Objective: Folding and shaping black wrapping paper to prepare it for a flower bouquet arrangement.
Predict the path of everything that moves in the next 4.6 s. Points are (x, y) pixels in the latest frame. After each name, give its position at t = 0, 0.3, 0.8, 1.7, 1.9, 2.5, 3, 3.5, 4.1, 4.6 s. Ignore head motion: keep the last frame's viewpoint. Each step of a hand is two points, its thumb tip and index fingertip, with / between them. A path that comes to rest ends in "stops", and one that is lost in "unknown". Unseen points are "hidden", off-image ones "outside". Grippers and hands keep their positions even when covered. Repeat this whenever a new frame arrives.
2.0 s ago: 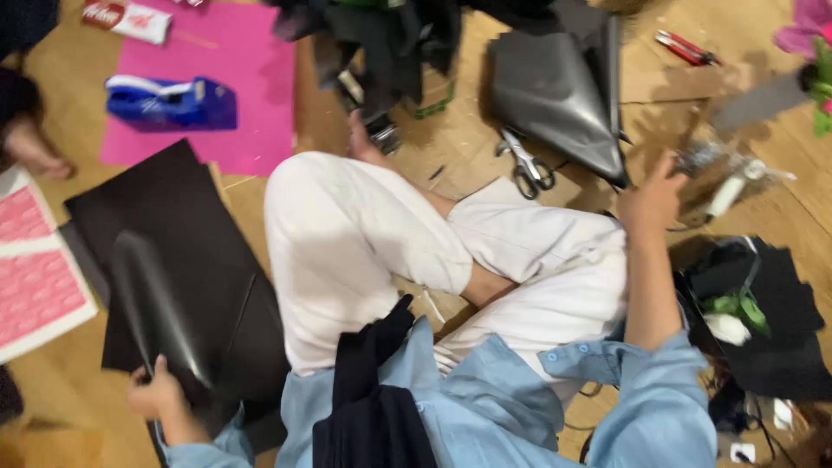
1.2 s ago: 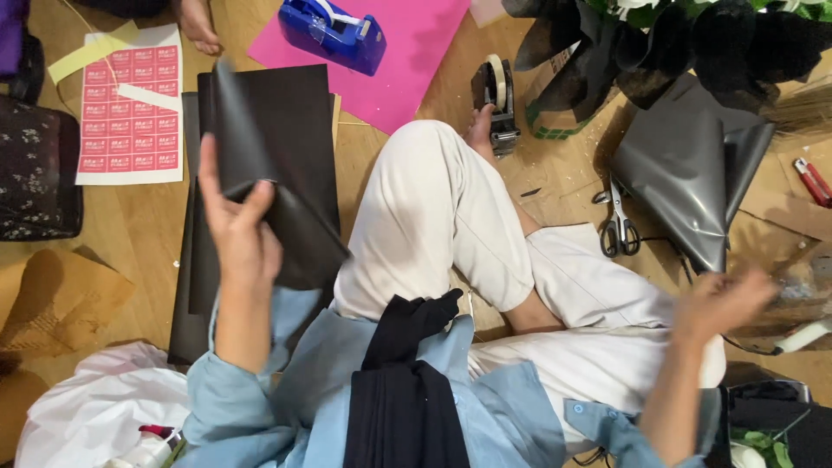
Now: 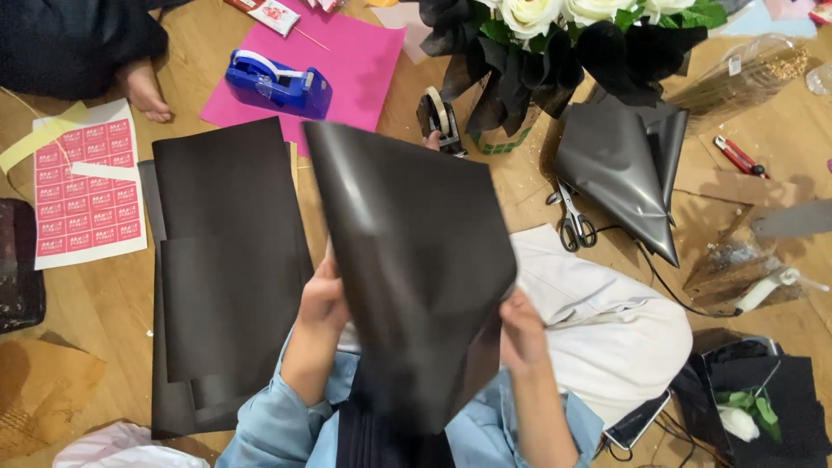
black wrapping paper sheet: (413, 266) (544, 291) (426, 241) (406, 255) (400, 236) (371, 237) (375, 239) (378, 243) (386, 247) (393, 251)
left hand: (370, 276)/(366, 232) (411, 249)/(385, 175) (328, 215)/(341, 199) (361, 324)/(378, 324) (365, 292)/(366, 282) (367, 266)/(373, 262) (363, 254)/(357, 242) (359, 239)/(353, 238) (375, 243)/(374, 240) (372, 249)/(377, 212)
right hand: (497, 306)/(494, 287) (533, 365)/(544, 311) (377, 274)/(378, 276) (479, 215)/(479, 213) (484, 211)/(484, 210) (435, 259)/(433, 256) (439, 267)/(437, 245) (492, 298)/(484, 296) (500, 305)/(499, 301) (510, 303)/(509, 298)

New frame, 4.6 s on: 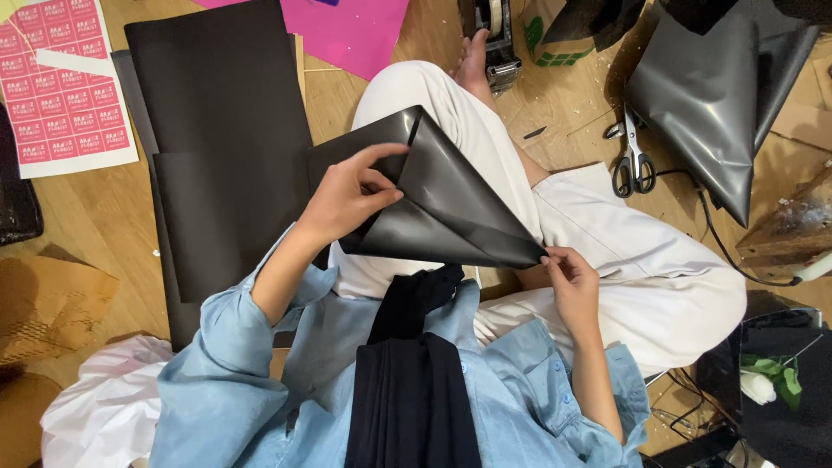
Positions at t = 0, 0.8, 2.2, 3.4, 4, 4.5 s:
black wrapping paper sheet: (419, 192) (413, 192) (387, 187) (382, 145) stops
left hand: (396, 194)/(404, 148) (395, 186)/(401, 157) (369, 256)/(312, 236) (346, 163)/(254, 139) (340, 170)/(263, 146) (360, 178)/(306, 165)
right hand: (546, 258)/(545, 252) (524, 286)/(531, 296) (404, 219)/(391, 187) (398, 188)/(398, 146) (393, 192)/(394, 152) (394, 193)/(392, 151)

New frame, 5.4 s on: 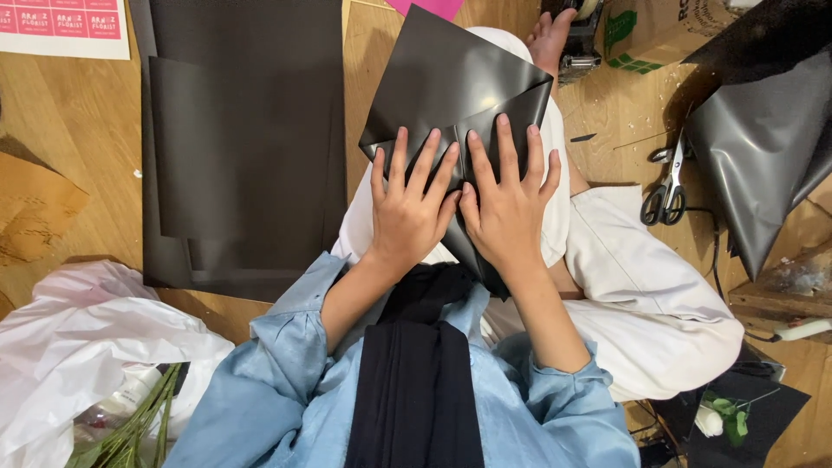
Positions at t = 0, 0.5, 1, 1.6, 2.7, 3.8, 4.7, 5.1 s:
left hand: (460, 188)/(458, 146) (461, 186)/(462, 145) (464, 193)/(458, 145) (460, 192)/(458, 147) (461, 205)/(451, 157) (468, 205)/(453, 156) (428, 175)/(405, 140) (428, 156)/(414, 149)
right hand: (468, 181)/(470, 133) (465, 178)/(477, 132) (457, 179)/(473, 132) (452, 181)/(465, 133) (441, 193)/(453, 141) (441, 194)/(452, 140) (455, 180)/(445, 141) (473, 171)/(447, 141)

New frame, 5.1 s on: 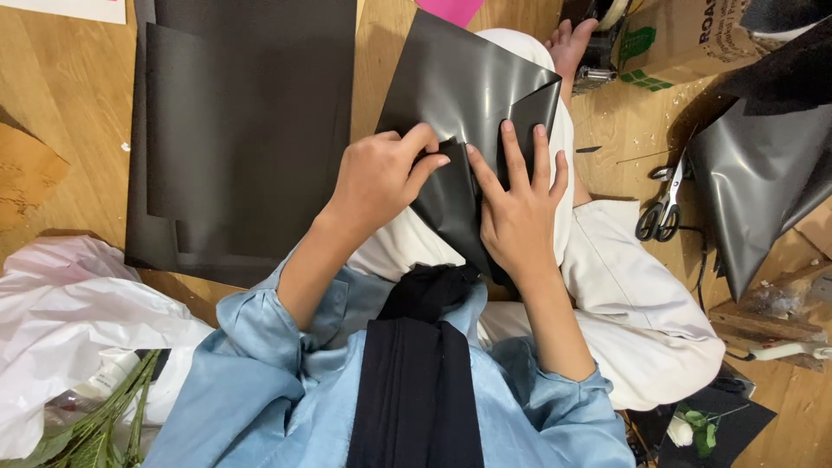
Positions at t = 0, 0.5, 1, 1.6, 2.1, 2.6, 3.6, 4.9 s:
left hand: (445, 161)/(431, 153) (447, 147)/(433, 146) (398, 171)/(382, 160) (389, 160)/(374, 163) (387, 154)/(375, 157) (376, 153)/(366, 160) (381, 163)/(360, 141) (484, 220)/(465, 162)
right hand: (488, 180)/(465, 147) (475, 179)/(466, 143) (477, 176)/(469, 140) (469, 177)/(461, 142) (471, 175)/(454, 143) (466, 173)/(448, 145) (461, 175)/(441, 146) (617, 84)/(626, 56)

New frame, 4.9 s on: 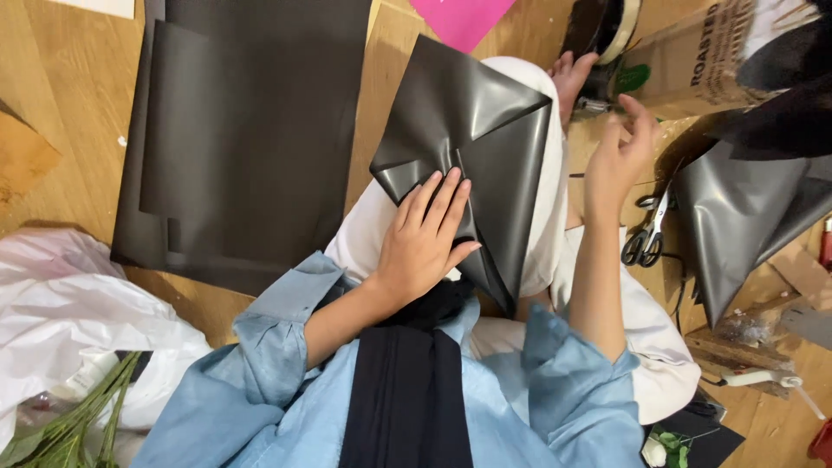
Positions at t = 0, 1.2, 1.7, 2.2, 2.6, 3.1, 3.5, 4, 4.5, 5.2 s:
black wrapping paper sheet: (471, 159) (465, 155) (451, 155) (450, 155) (461, 161) (467, 170) (468, 175) (457, 177) (453, 177) (460, 174)
left hand: (483, 240)/(469, 184) (484, 243)/(467, 182) (488, 237)/(463, 185) (487, 236)/(460, 186) (489, 239)/(463, 186) (473, 216)/(462, 166) (437, 185)/(440, 152) (385, 175)/(379, 180) (382, 182)/(358, 133) (389, 187)/(403, 166)
right hand: (613, 120)/(623, 95) (584, 127)/(589, 133) (464, 158)/(465, 64) (454, 157)/(457, 76) (473, 131)/(545, 47) (594, 109)/(619, 90) (600, 105)/(603, 98) (603, 110)/(613, 114) (566, 135)/(571, 136) (576, 267)/(607, 230)

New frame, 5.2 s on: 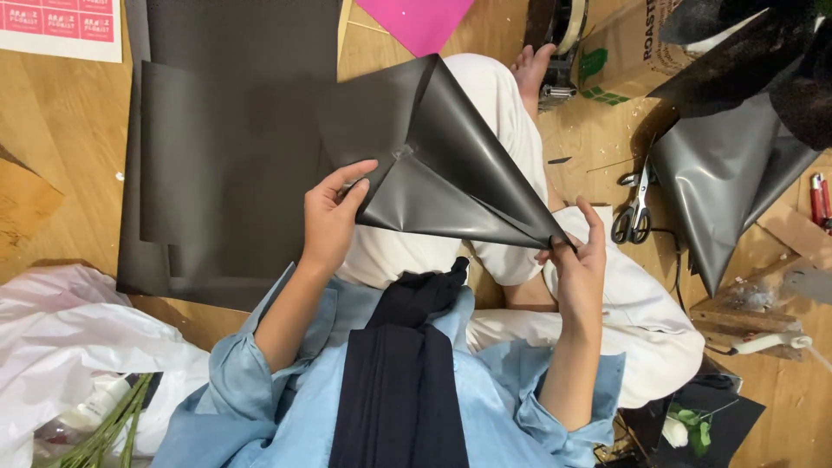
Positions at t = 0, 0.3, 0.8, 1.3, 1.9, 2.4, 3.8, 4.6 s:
left hand: (364, 181)/(374, 160) (358, 194)/(378, 185) (377, 200)/(374, 208) (382, 192)/(390, 175) (425, 226)/(429, 197) (449, 233)/(427, 176) (465, 251)/(458, 185) (470, 252)/(458, 188)
right hand: (557, 242)/(582, 202) (565, 242)/(595, 208) (557, 232)/(583, 195) (465, 234)/(460, 199) (454, 222)/(454, 182) (494, 218)/(493, 208) (486, 188)/(495, 138) (485, 199)/(488, 204)

